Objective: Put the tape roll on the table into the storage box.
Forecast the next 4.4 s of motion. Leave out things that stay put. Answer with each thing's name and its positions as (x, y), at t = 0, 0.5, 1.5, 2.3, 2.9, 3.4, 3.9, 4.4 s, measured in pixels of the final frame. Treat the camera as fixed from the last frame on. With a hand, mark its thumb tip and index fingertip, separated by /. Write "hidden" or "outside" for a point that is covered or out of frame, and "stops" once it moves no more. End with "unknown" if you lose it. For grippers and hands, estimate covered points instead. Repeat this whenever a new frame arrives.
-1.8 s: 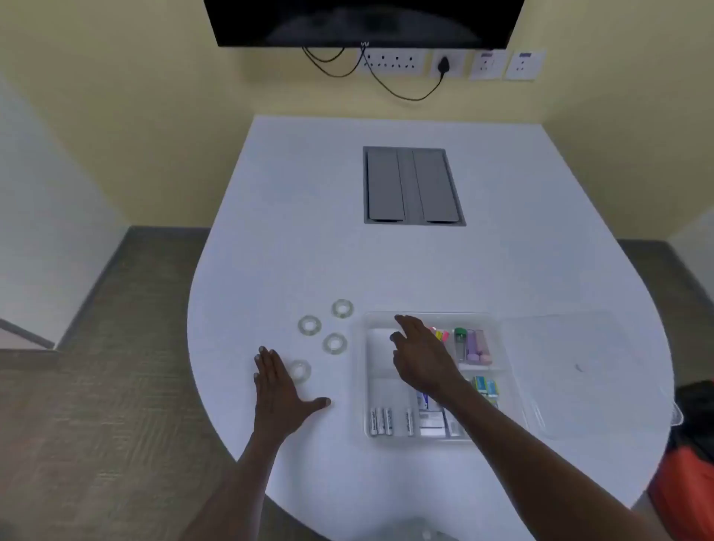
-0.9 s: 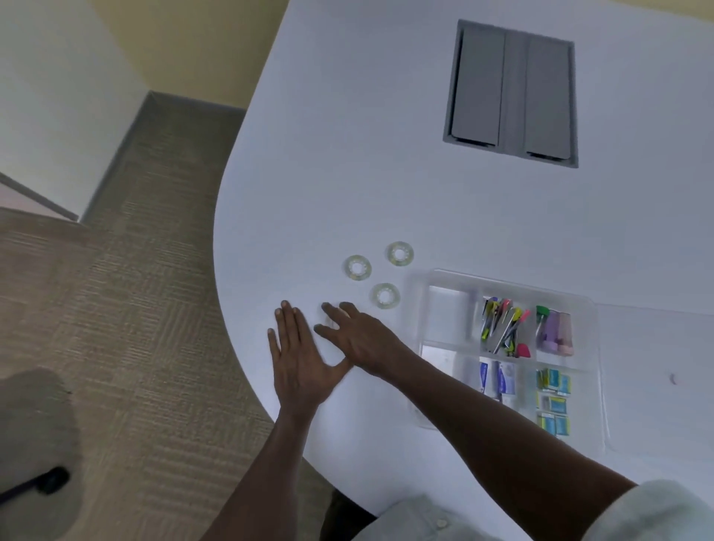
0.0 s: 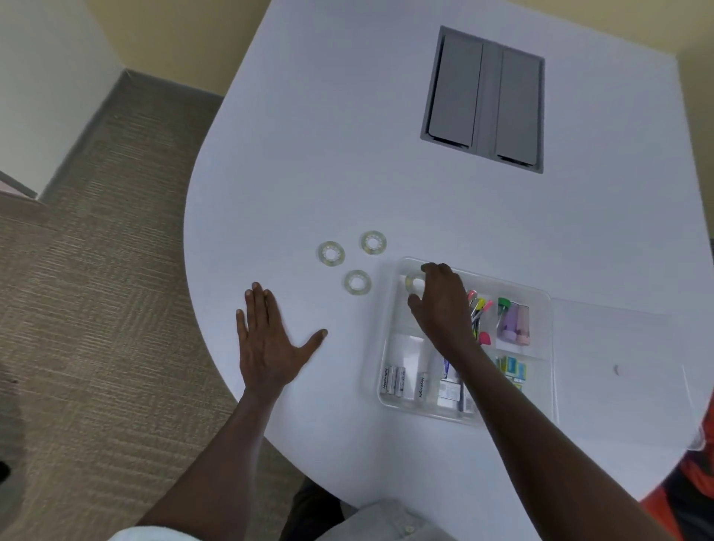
clear tape roll: (357, 282) (357, 282) hidden (415, 302) (404, 314) stops
clear tape roll: (374, 242) (374, 242) (374, 242) (374, 242) (374, 242) (373, 243) (366, 248) (432, 268)
right hand: (419, 298)/(425, 274) (421, 301)/(415, 283) (359, 288)/(348, 278) (405, 317)/(419, 292) (424, 312)/(413, 292) (395, 251)/(386, 233) (373, 253)/(365, 234) (425, 282)/(439, 254)

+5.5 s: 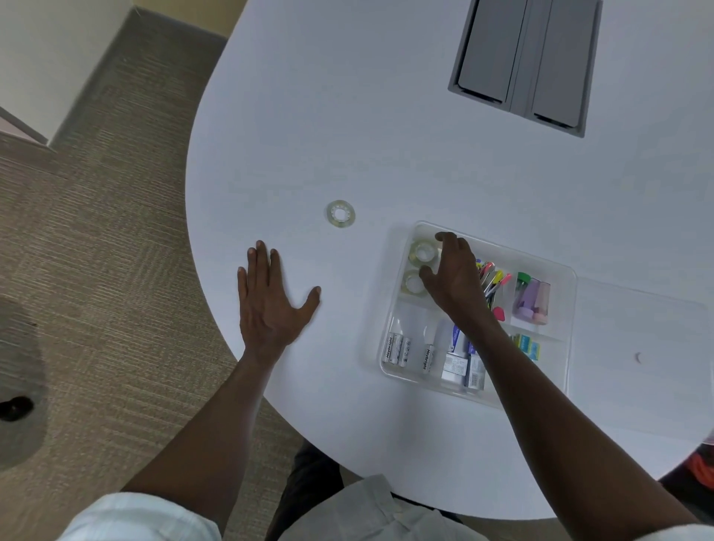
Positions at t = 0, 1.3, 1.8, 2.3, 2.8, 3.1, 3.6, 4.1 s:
clear tape roll: (340, 213) (337, 230) (429, 254) (425, 277) (418, 277) (416, 281) stops
right hand: (427, 269)/(438, 239) (354, 241)/(345, 222) (424, 273)/(428, 236) (423, 293)/(425, 261) (432, 287)/(421, 261) (423, 281)/(429, 263) (426, 281)/(435, 273) (427, 284)/(428, 285)

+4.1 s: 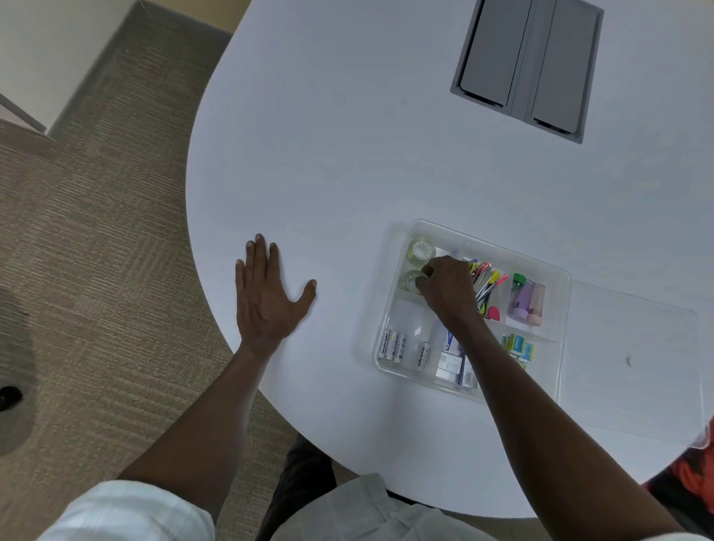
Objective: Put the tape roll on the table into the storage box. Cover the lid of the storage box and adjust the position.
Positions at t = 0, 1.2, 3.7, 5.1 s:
clear plastic lid: (630, 361) (630, 361) (630, 361) (482, 239)
left hand: (309, 281)/(266, 247) (310, 281)/(267, 247) (524, 291)/(503, 241) (422, 259)/(430, 272)
right hand: (424, 282)/(425, 283) (432, 264)/(439, 243) (595, 396)/(611, 396) (631, 339)/(643, 342)

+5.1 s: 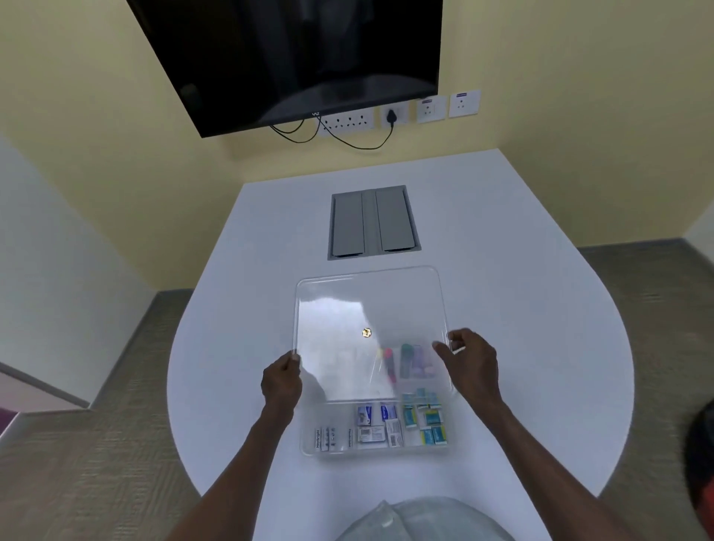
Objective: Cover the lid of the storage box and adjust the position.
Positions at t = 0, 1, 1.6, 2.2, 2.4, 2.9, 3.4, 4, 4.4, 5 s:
clear plastic lid: (369, 332) (381, 393) (378, 390) (378, 393) (378, 391) (377, 393) (381, 397) (384, 407) stops
left hand: (297, 356)/(304, 362) (298, 414)/(303, 408) (332, 452)/(305, 412) (332, 449)/(297, 399) (335, 455)/(307, 382) (334, 456)/(310, 382) (340, 417)/(318, 341) (329, 385)/(340, 337) (336, 398)/(341, 339) (341, 408)/(351, 339)
right hand: (436, 346)/(447, 344) (444, 396)/(450, 389) (425, 444)/(454, 398) (427, 452)/(457, 385) (431, 453)/(445, 376) (428, 456)/(434, 379) (410, 388)/(424, 326) (422, 362)/(413, 324) (416, 378)/(395, 325) (407, 355)/(378, 323)

